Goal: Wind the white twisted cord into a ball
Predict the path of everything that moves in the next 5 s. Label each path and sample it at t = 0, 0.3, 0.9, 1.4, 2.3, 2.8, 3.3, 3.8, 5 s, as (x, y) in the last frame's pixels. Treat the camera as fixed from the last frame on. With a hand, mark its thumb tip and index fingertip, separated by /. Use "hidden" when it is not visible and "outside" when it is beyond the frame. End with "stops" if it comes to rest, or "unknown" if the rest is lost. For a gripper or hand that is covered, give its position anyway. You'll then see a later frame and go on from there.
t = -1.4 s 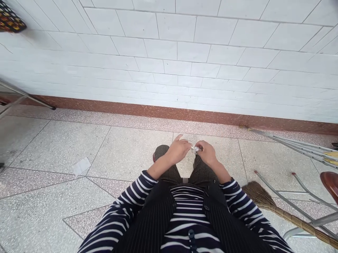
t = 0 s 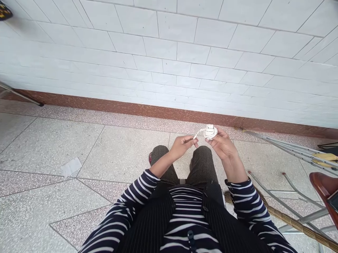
ball of white twisted cord: (210, 132) (209, 138) (206, 139) (204, 132) (208, 135) (204, 133) (199, 134) (196, 145) (198, 145)
left hand: (199, 141)/(199, 146) (200, 140)/(199, 146) (189, 140)/(194, 144) (196, 150)/(194, 157) (193, 145)/(192, 149) (200, 157)/(201, 164) (195, 151)/(193, 161) (187, 138)/(185, 146) (187, 152)/(188, 157)
right hand: (209, 135)/(211, 128) (208, 141)/(210, 133) (208, 141)/(208, 132) (205, 135)/(205, 129) (208, 137)/(209, 131) (203, 135)/(206, 129) (200, 136)/(200, 131) (197, 148)/(194, 144) (198, 148)/(196, 141)

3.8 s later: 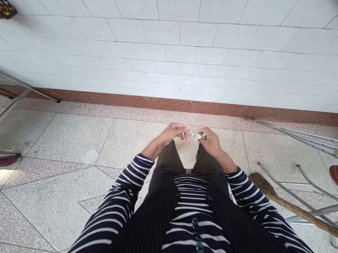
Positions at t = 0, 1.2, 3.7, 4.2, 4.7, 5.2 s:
ball of white twisted cord: (200, 136) (203, 136) (194, 163) (195, 154) (195, 145) (212, 138)
left hand: (190, 128)/(188, 137) (192, 142)/(192, 147) (199, 166)/(196, 167) unknown
right hand: (202, 139)/(198, 135) (202, 139)/(200, 131) (191, 168)/(192, 162) unknown

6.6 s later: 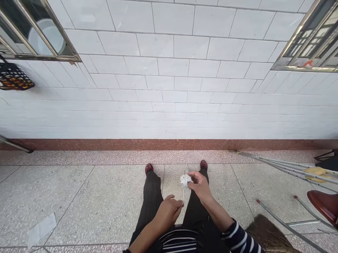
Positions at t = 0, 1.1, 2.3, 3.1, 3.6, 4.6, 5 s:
ball of white twisted cord: (185, 181) (184, 201) (175, 206) (189, 181) (185, 192) (180, 204) (187, 199)
left hand: (179, 205)/(182, 210) (181, 207)/(183, 212) (179, 203)/(178, 208) (181, 211)/(179, 218) (178, 180)/(180, 180) (180, 192)/(180, 196) (181, 200)/(184, 204)
right hand: (187, 185)/(185, 178) (184, 201)/(185, 197) (177, 209)/(178, 201) (190, 184)/(187, 179) (184, 195)/(183, 189) (183, 207)/(181, 201) (186, 202)/(185, 190)

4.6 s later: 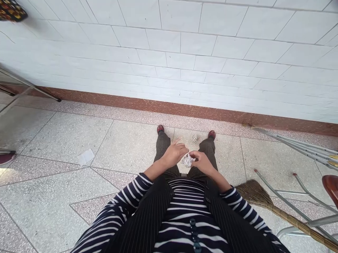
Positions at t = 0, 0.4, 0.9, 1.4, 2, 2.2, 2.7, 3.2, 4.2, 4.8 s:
ball of white twisted cord: (187, 160) (194, 158) (195, 141) (192, 166) (199, 143) (189, 160) (197, 159) (204, 152) (197, 162) (203, 155)
left hand: (188, 151)/(187, 154) (188, 157)/(189, 161) (184, 155)/(184, 157) (189, 157)/(187, 159) (188, 158)/(187, 160) (188, 156)/(187, 159) (189, 149)/(189, 150) (193, 163)/(192, 168) (193, 160)/(193, 165) (190, 157)/(191, 159)
right hand: (189, 163)/(188, 158) (195, 160)/(194, 151) (195, 146)/(195, 140) (191, 169)/(190, 164) (200, 147)/(200, 141) (193, 162)/(191, 158) (196, 161)/(195, 149) (205, 154)/(205, 147) (198, 165)/(196, 153) (203, 159)/(202, 151)

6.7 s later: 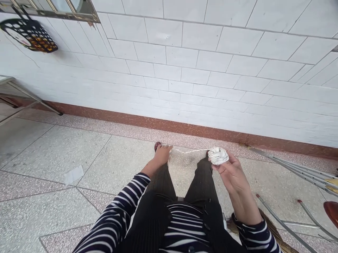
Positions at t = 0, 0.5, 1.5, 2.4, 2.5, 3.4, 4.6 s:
ball of white twisted cord: (218, 156) (209, 155) (211, 155) (202, 155) (202, 155) (211, 156) (230, 165)
left hand: (172, 154)/(176, 150) (193, 157)/(194, 163) (190, 158)/(190, 165) (203, 163)/(204, 156) (202, 162)/(203, 155) (193, 159)/(194, 161) (180, 167)/(181, 171)
right hand: (217, 159)/(218, 151) (208, 157)/(209, 151) (209, 158)/(211, 151) (200, 159)/(201, 150) (201, 158)/(201, 150) (209, 160)/(210, 151) (224, 174)/(225, 157)

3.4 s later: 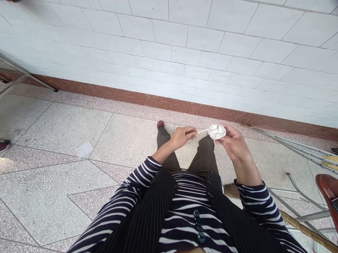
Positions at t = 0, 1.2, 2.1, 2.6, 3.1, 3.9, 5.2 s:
ball of white twisted cord: (217, 131) (237, 140) (212, 130) (204, 130) (193, 142) (196, 140) (274, 123)
left hand: (198, 135)/(198, 137) (183, 143)/(185, 146) (198, 143)/(198, 148) (193, 142)/(194, 143) (195, 131)/(196, 134) (192, 136)/(191, 140) (182, 119)/(184, 120)
right hand: (216, 135)/(217, 126) (234, 146)/(235, 131) (212, 133)/(215, 125) (204, 133)/(207, 126) (192, 150)/(194, 142) (194, 144)/(196, 139) (258, 131)/(265, 116)

